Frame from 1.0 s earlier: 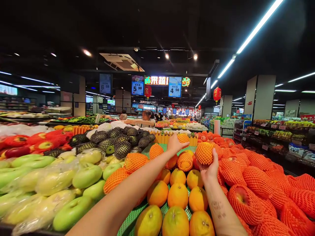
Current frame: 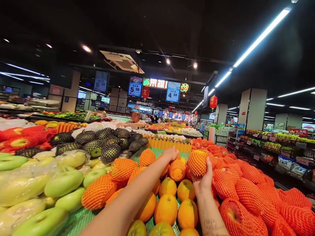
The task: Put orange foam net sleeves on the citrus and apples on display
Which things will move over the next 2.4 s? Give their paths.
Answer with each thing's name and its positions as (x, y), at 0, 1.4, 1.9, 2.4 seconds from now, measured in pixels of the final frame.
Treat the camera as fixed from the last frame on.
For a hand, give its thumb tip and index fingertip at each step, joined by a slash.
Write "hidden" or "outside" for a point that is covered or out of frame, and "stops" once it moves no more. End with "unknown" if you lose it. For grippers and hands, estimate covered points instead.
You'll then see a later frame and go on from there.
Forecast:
orange: (198, 163) (199, 162) (196, 163) (175, 180)
orange foam net sleeves: (198, 163) (199, 162) (196, 163) (175, 180)
left hand: (179, 150)/(174, 150) (164, 133)/(159, 132) (121, 181)/(124, 159) (166, 170)/(172, 168)
right hand: (205, 157)/(200, 156) (209, 157)/(201, 156) (205, 158)/(199, 156) (177, 166)/(175, 164)

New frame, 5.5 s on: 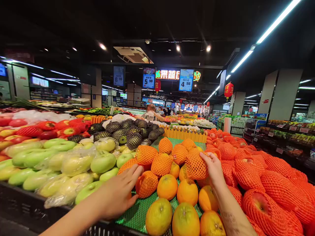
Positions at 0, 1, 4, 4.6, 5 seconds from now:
orange: (161, 165) (166, 161) (178, 153) (191, 157) (189, 157)
orange foam net sleeves: (196, 167) (203, 162) hidden hidden hidden
left hand: (133, 194)/(141, 170) (165, 169)/(164, 149) (175, 161)/(172, 144) (184, 163)/(185, 150) (185, 163)/(185, 153)
right hand: (200, 153)/(204, 156) (210, 151)/(214, 156) unknown

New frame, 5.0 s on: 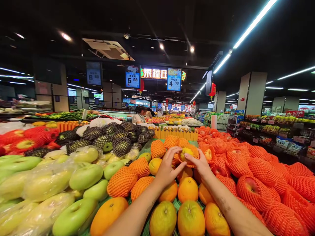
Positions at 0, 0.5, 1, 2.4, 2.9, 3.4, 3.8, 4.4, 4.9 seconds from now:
orange: (188, 155) (180, 159) (180, 159) (141, 214) (144, 217) stops
orange: (142, 188) (142, 188) (142, 188) (142, 188) (153, 185) (156, 167) (185, 154) (186, 159) (185, 154)
orange foam net sleeves: hidden hidden hidden (187, 164) (189, 162) (190, 155) hidden hidden hidden
left hand: (183, 162)/(183, 152) (181, 168)/(178, 150) (184, 168)/(177, 150) (136, 231)/(147, 203) (147, 201)/(147, 189) (158, 175)/(152, 163) (192, 162)/(183, 146) (186, 161)/(187, 154) (180, 155)/(183, 154)
right hand: (185, 154)/(190, 149) (184, 155)/(188, 151) (190, 150)/(192, 155) (190, 152)/(196, 156) (192, 150)/(197, 152) (200, 149)/(196, 140) (192, 147)/(187, 153) (190, 154)/(189, 153) (188, 155)/(195, 148)

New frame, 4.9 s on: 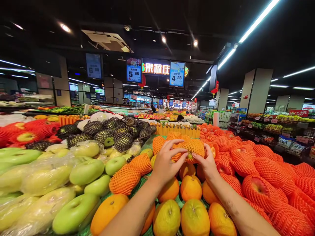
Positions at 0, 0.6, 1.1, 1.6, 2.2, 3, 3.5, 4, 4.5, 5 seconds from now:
orange: (190, 152) (192, 156) (189, 160) (187, 165) (185, 160) (181, 155) (181, 154) (175, 149) (152, 155) (152, 179)
orange foam net sleeves: hidden hidden hidden hidden (195, 169) (188, 170) (188, 167) (195, 153) stops
left hand: (184, 152)/(187, 151) (186, 163)/(191, 146) (184, 170)/(193, 150) (185, 178)/(193, 152) (186, 172)/(189, 148) (188, 163)/(178, 149) (186, 157)/(179, 146) (172, 141)/(175, 145) (157, 162)/(150, 151) (151, 189)/(156, 169)
right hand: (192, 153)/(199, 145) (195, 148)/(196, 147) (193, 149)/(193, 151) (192, 150)/(189, 155) (195, 149)/(187, 151) (189, 164)/(185, 150) (189, 160)/(187, 150) (197, 156)/(195, 148) stops

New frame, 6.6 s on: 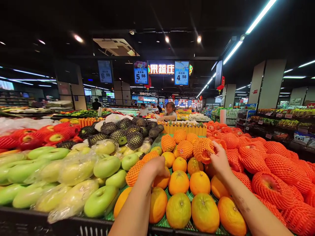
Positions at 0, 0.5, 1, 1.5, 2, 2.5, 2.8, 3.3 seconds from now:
left hand: (167, 176)/(163, 168) (164, 182)/(161, 173) (166, 184)/(165, 172) (170, 172)/(167, 165) (172, 163)/(166, 156) (171, 169)/(164, 153) (169, 171)/(165, 157) (171, 171)/(163, 156)

